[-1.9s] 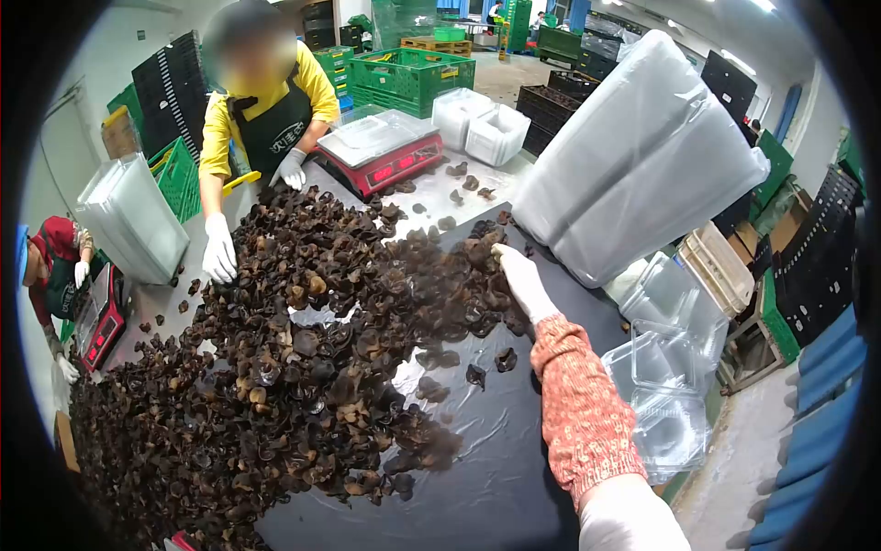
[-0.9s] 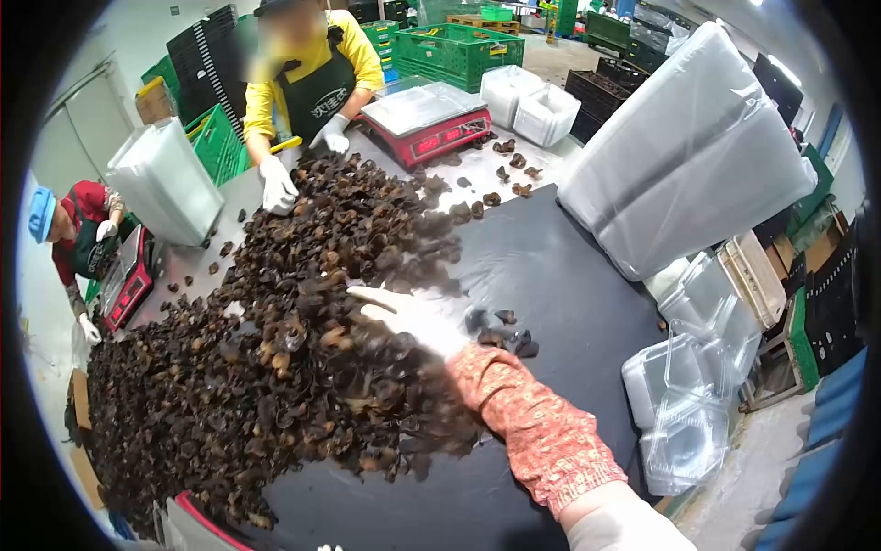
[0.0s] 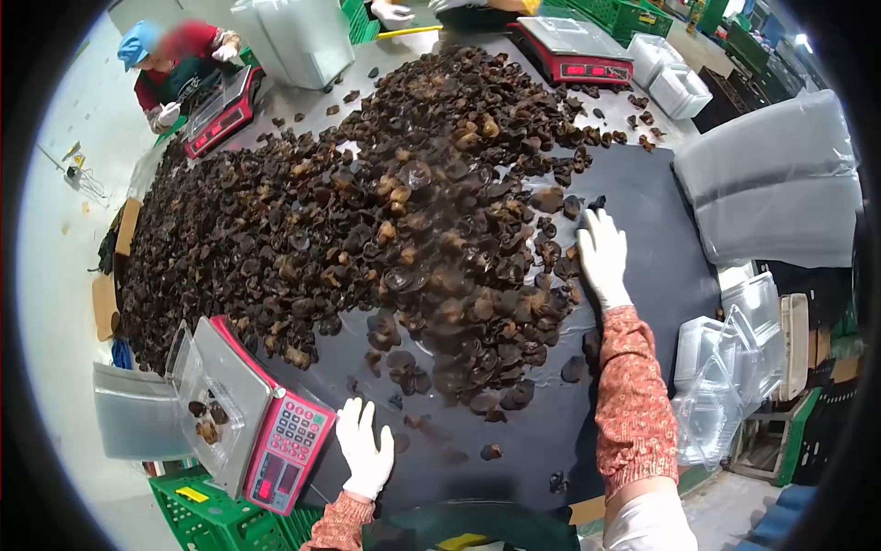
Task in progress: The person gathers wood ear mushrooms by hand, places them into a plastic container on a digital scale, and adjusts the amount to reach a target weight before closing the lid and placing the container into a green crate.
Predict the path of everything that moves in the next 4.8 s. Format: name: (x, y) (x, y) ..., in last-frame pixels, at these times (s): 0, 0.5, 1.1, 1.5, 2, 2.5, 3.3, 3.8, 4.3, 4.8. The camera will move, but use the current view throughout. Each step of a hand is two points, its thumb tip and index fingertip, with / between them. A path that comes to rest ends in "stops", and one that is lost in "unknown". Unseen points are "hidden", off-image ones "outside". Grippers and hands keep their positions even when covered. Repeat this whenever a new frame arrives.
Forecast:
large handful of wood ear mushrooms: hidden hidden hidden hidden hidden hidden (465, 461) (461, 467) (461, 467) (443, 476)
left hand: (384, 431)/(370, 405) (378, 430)/(354, 405) (378, 433)/(355, 406) (380, 432)/(360, 407) (378, 430)/(362, 407) (375, 440)/(362, 416) (426, 498)/(428, 482) (388, 486)/(387, 470) (384, 472)/(370, 448) (394, 473)/(388, 459)
right hand: (580, 237)/(588, 213) (391, 376)/(373, 350) (488, 175)/(486, 160) (408, 223)/(403, 211) (582, 452)/(581, 439) (554, 500)/(559, 483) (489, 499)/(475, 487) (543, 479)/(545, 460) (523, 465)/(526, 442) (450, 489)/(438, 465)

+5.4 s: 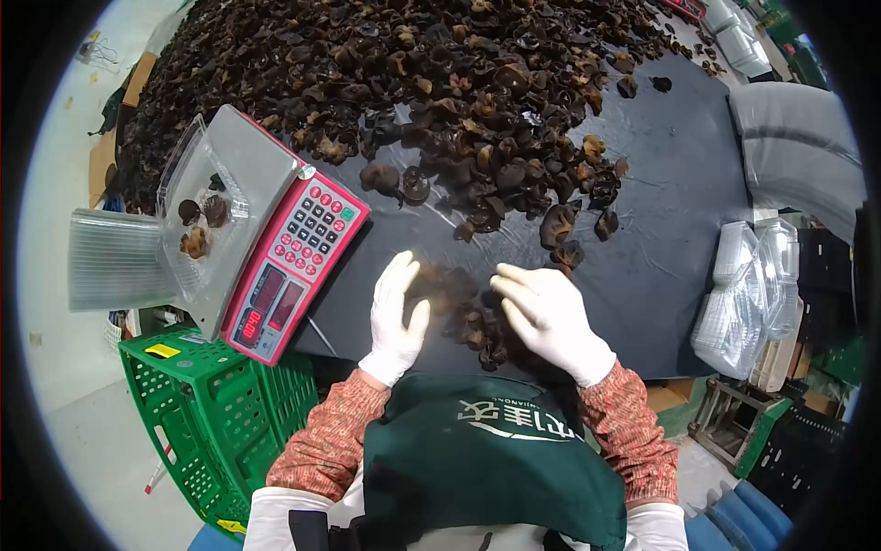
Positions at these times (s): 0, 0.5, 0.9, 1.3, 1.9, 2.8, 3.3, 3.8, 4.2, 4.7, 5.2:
clear plastic clamshell container: (205, 219) (205, 219) (205, 219) (205, 219) (205, 219) (205, 219) (205, 219) (205, 219) (205, 219) (196, 228) (191, 231)
large handful of wood ear mushrooms: (475, 311) (495, 321) (495, 321) (495, 321) (495, 321) (495, 321) (485, 291) (310, 209) (204, 230) (215, 246) (215, 246)
left hand: (424, 302)/(415, 265) (424, 300)/(416, 265) (424, 300)/(416, 267) (424, 301)/(419, 267) (425, 300)/(417, 267) (457, 344)/(442, 261) (470, 318)/(480, 249) (280, 256)/(235, 181) (197, 270)/(153, 230) (180, 297)/(162, 278) (213, 300)/(206, 294)
right hand: (508, 303)/(499, 282) (495, 218)/(492, 207) (625, 314)/(624, 309) (590, 330)/(591, 312) (511, 231)/(513, 229) (549, 372)/(581, 313) (494, 326)/(501, 266) (284, 256)/(252, 184) (200, 227)/(170, 184) (551, 214)/(539, 193) (578, 260)/(565, 240)

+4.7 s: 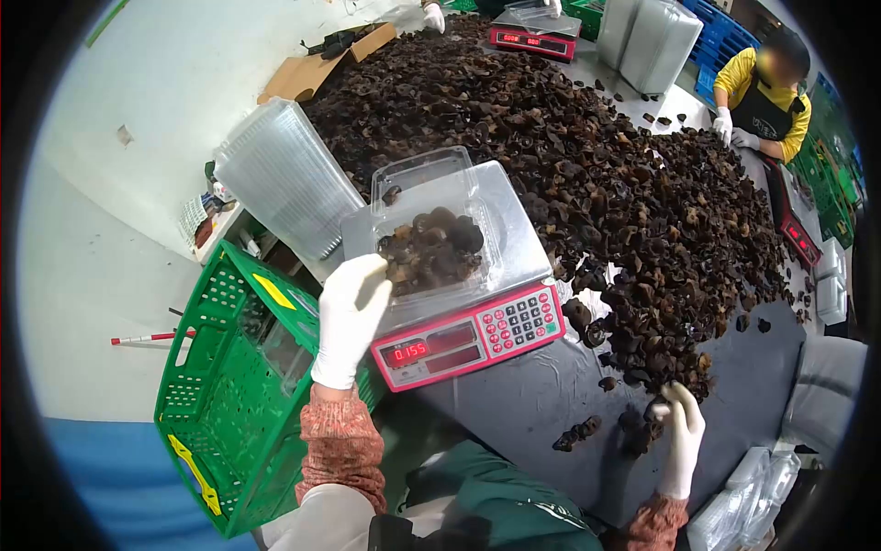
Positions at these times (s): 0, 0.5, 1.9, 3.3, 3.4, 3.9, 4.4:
clear plastic clamshell container: (431, 245) (435, 247) (436, 272) stops
small handful of wood ear mushrooms: hidden hidden hidden (597, 457) (589, 461) (557, 448) (575, 442)
left hand: (384, 288)/(380, 260) (423, 319)/(425, 312) (586, 451)/(600, 434) (602, 421)/(612, 436) (597, 419)/(610, 437) (580, 434)/(579, 438) (581, 443)/(586, 435)
right hand: (677, 400)/(674, 383) (669, 435)/(666, 419) (645, 508)/(628, 518) (610, 458)/(620, 443) (593, 464)/(607, 442) (630, 433)/(636, 430) (646, 527)/(657, 518)

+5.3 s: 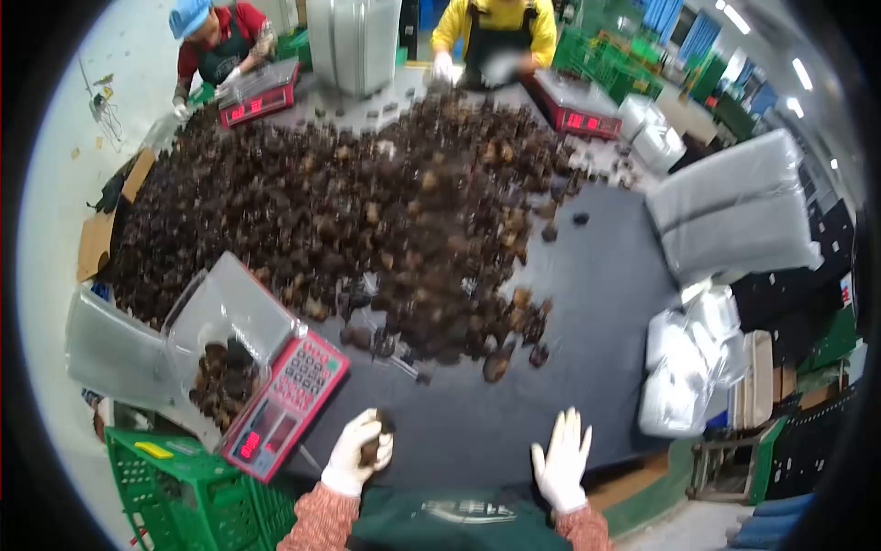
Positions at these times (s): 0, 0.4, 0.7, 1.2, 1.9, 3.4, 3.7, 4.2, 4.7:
small handful of wood ear mushrooms: (374, 438) (387, 440) (383, 447) (397, 444) (389, 453) (397, 447) (344, 440) (232, 364) (206, 370)
left hand: (374, 425)/(382, 426) (388, 427)/(397, 425) (383, 433)/(392, 432) (400, 430)/(409, 427) (393, 438)/(404, 437) (402, 435)/(403, 430) (337, 429)/(339, 422) (227, 363)/(216, 345) (183, 392)/(172, 374)
right hand: (533, 449)/(563, 416) (577, 478)/(605, 460) (513, 423)/(547, 390) (572, 478)/(606, 459) (458, 449)/(450, 436) (441, 456)/(430, 444) stops

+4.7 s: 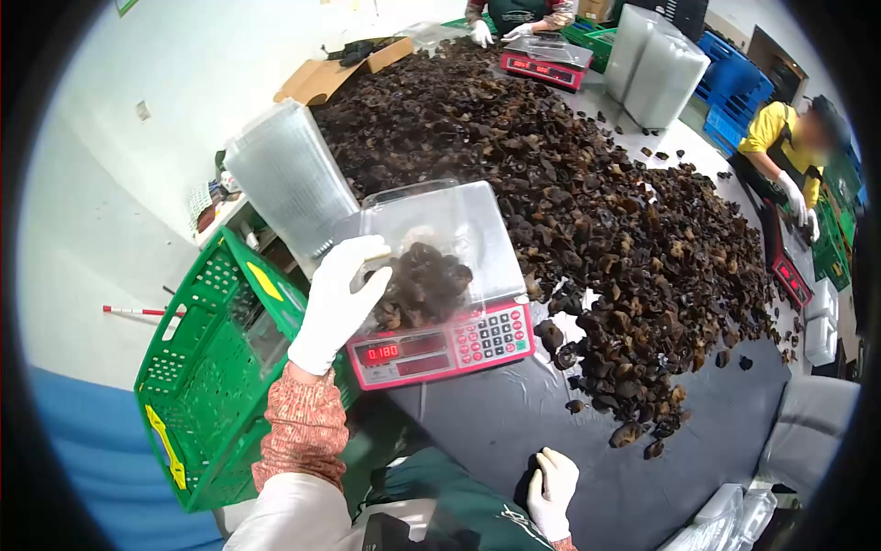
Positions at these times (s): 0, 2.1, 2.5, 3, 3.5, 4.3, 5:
left hand: (381, 273)/(383, 250) (528, 430)/(532, 424) (533, 438)/(538, 433) (531, 416)/(546, 400) (345, 288)/(350, 270) (340, 324)/(347, 318) (353, 321)/(369, 338)
right hand: (538, 472)/(540, 457) (557, 376)/(560, 382) (597, 517)/(602, 515) (585, 543)/(595, 533) (581, 516)/(594, 498) (557, 479)/(569, 460) (558, 382)/(563, 373)

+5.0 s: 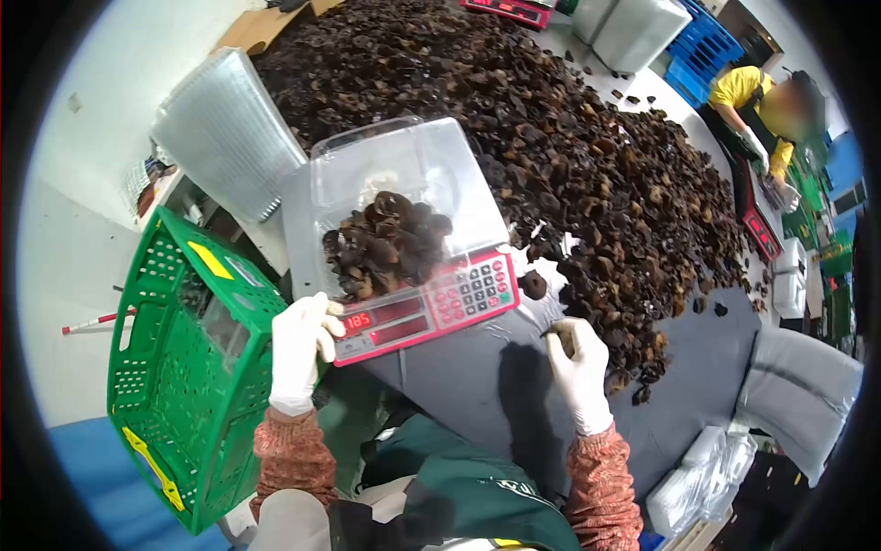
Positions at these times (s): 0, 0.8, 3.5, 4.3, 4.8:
clear plastic clamshell container: (383, 231) (392, 234) (491, 398) (180, 324) (182, 340)
large handful of wood ear mushrooms: (385, 247) (387, 247) (496, 405) (167, 336) (181, 344)
left hand: (317, 295)/(337, 312) (329, 296)/(343, 317) (448, 416)/(451, 418) (141, 384)/(147, 360) (159, 360)/(168, 360)
right hand: (550, 338)/(555, 327) (481, 120)/(450, 129) (538, 446)/(544, 445) (523, 435)/(509, 419) (520, 424)/(508, 411)

